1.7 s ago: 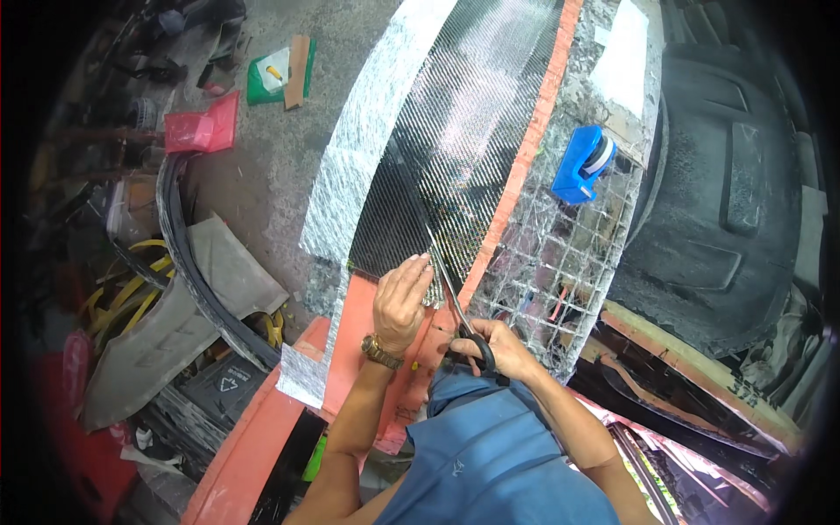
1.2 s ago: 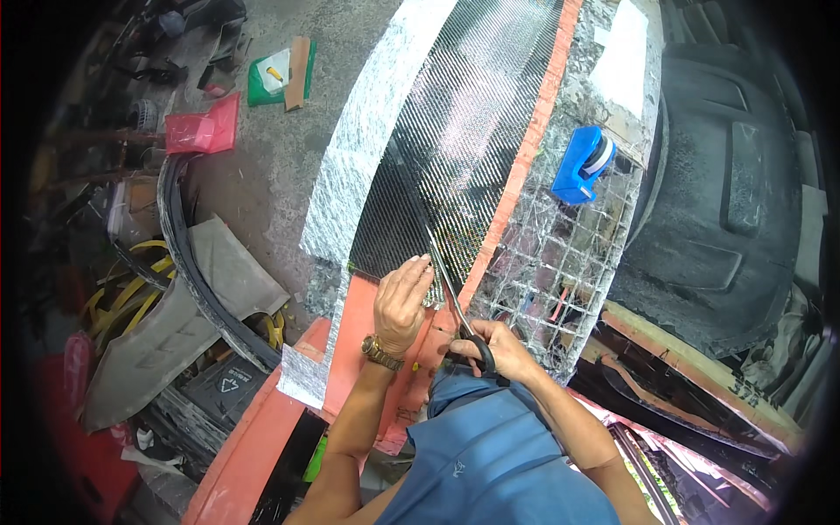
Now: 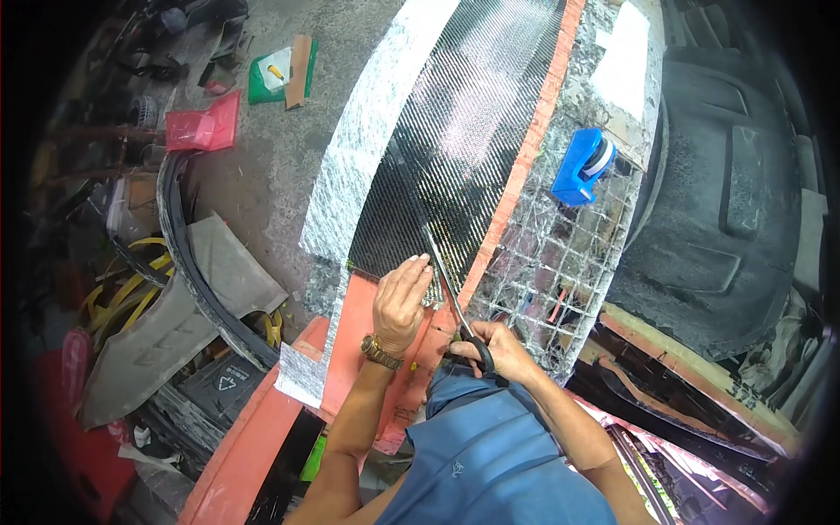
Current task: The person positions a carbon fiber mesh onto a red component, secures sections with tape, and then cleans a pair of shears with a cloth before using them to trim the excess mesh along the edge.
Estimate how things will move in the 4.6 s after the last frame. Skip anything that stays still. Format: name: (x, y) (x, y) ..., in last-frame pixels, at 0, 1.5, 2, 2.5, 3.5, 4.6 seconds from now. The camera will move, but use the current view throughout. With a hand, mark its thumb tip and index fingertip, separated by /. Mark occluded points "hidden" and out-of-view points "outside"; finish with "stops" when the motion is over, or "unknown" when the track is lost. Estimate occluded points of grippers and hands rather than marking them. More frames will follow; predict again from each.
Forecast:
large black-handled shears: (457, 307) (509, 345) (510, 342) (496, 332) (465, 311) (518, 316)
left hand: (410, 295)/(427, 271) (421, 302)/(434, 309) (402, 288)/(415, 282) (409, 285)/(428, 283) (405, 270)/(416, 262) (385, 262)/(401, 256)
right hand: (450, 347)/(459, 352) (516, 396)/(516, 391) (515, 392)/(514, 386) (498, 387)/(503, 383) (470, 349)/(481, 364) (518, 356)/(503, 353)

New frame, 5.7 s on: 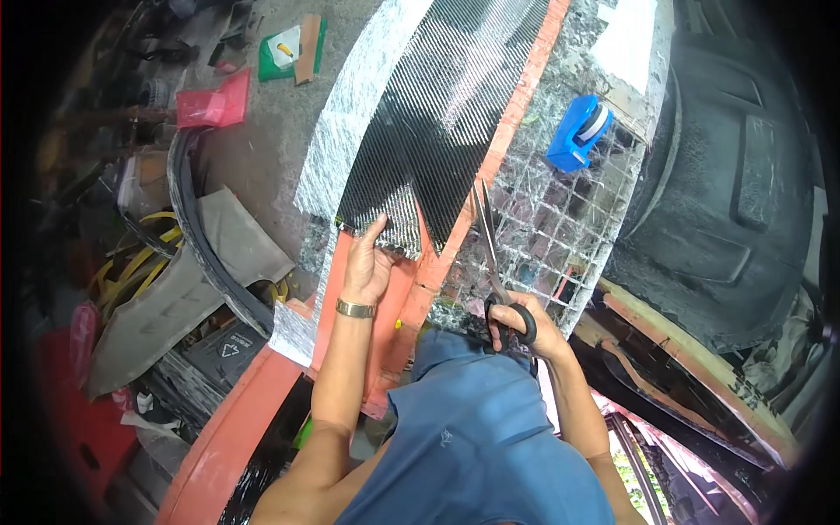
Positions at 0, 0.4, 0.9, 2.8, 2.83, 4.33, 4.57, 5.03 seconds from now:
large black-handled shears: (495, 269) (484, 276) (457, 270) (435, 245) stops
right hand: (493, 309)/(488, 315) (482, 318)/(484, 326) (463, 308)/(468, 322) (428, 281)/(439, 291) stops

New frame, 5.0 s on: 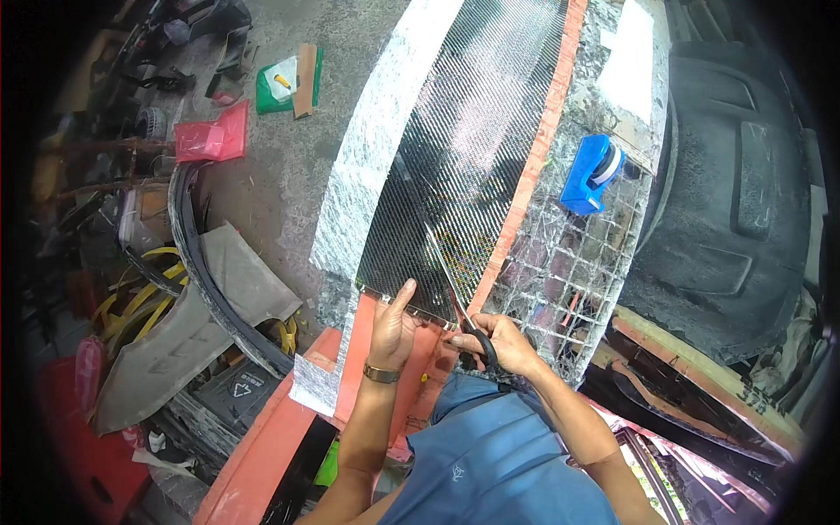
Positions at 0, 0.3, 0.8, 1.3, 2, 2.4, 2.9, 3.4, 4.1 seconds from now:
large black-handled shears: (458, 302) (458, 303) (459, 304) (454, 291) (454, 291) (455, 291) (468, 314) (485, 316) (449, 281)
left hand: (407, 282)/(414, 272) (411, 286)/(413, 270) (408, 284)/(414, 272) (408, 286)/(412, 271) (409, 284)/(413, 270) (409, 285)/(413, 271) (405, 284)/(410, 271) (381, 274)/(391, 266) (389, 280)/(398, 268)
right hand: (454, 337)/(464, 346) (453, 338)/(465, 346) (454, 341)/(465, 346) (450, 327)/(462, 337) (453, 327)/(461, 337) (454, 328)/(461, 337) (471, 355)/(475, 363) (494, 357)/(500, 368) (452, 313)/(460, 328)

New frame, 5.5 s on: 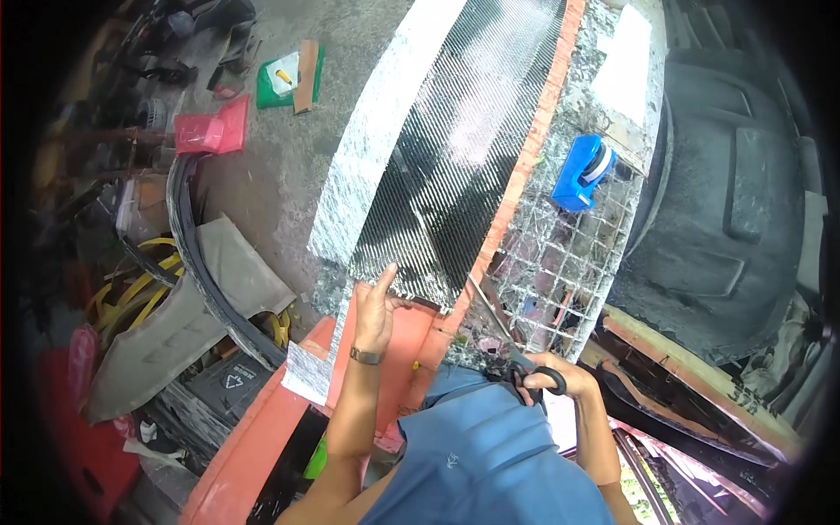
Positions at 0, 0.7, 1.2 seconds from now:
large black-handled shears: (508, 337) (572, 315) (528, 306)
left hand: (392, 266)/(399, 264) (383, 250)/(392, 253) (393, 263)/(399, 263)
right hand: (524, 382)/(525, 387) (566, 361)/(556, 360) (517, 360)/(519, 350)

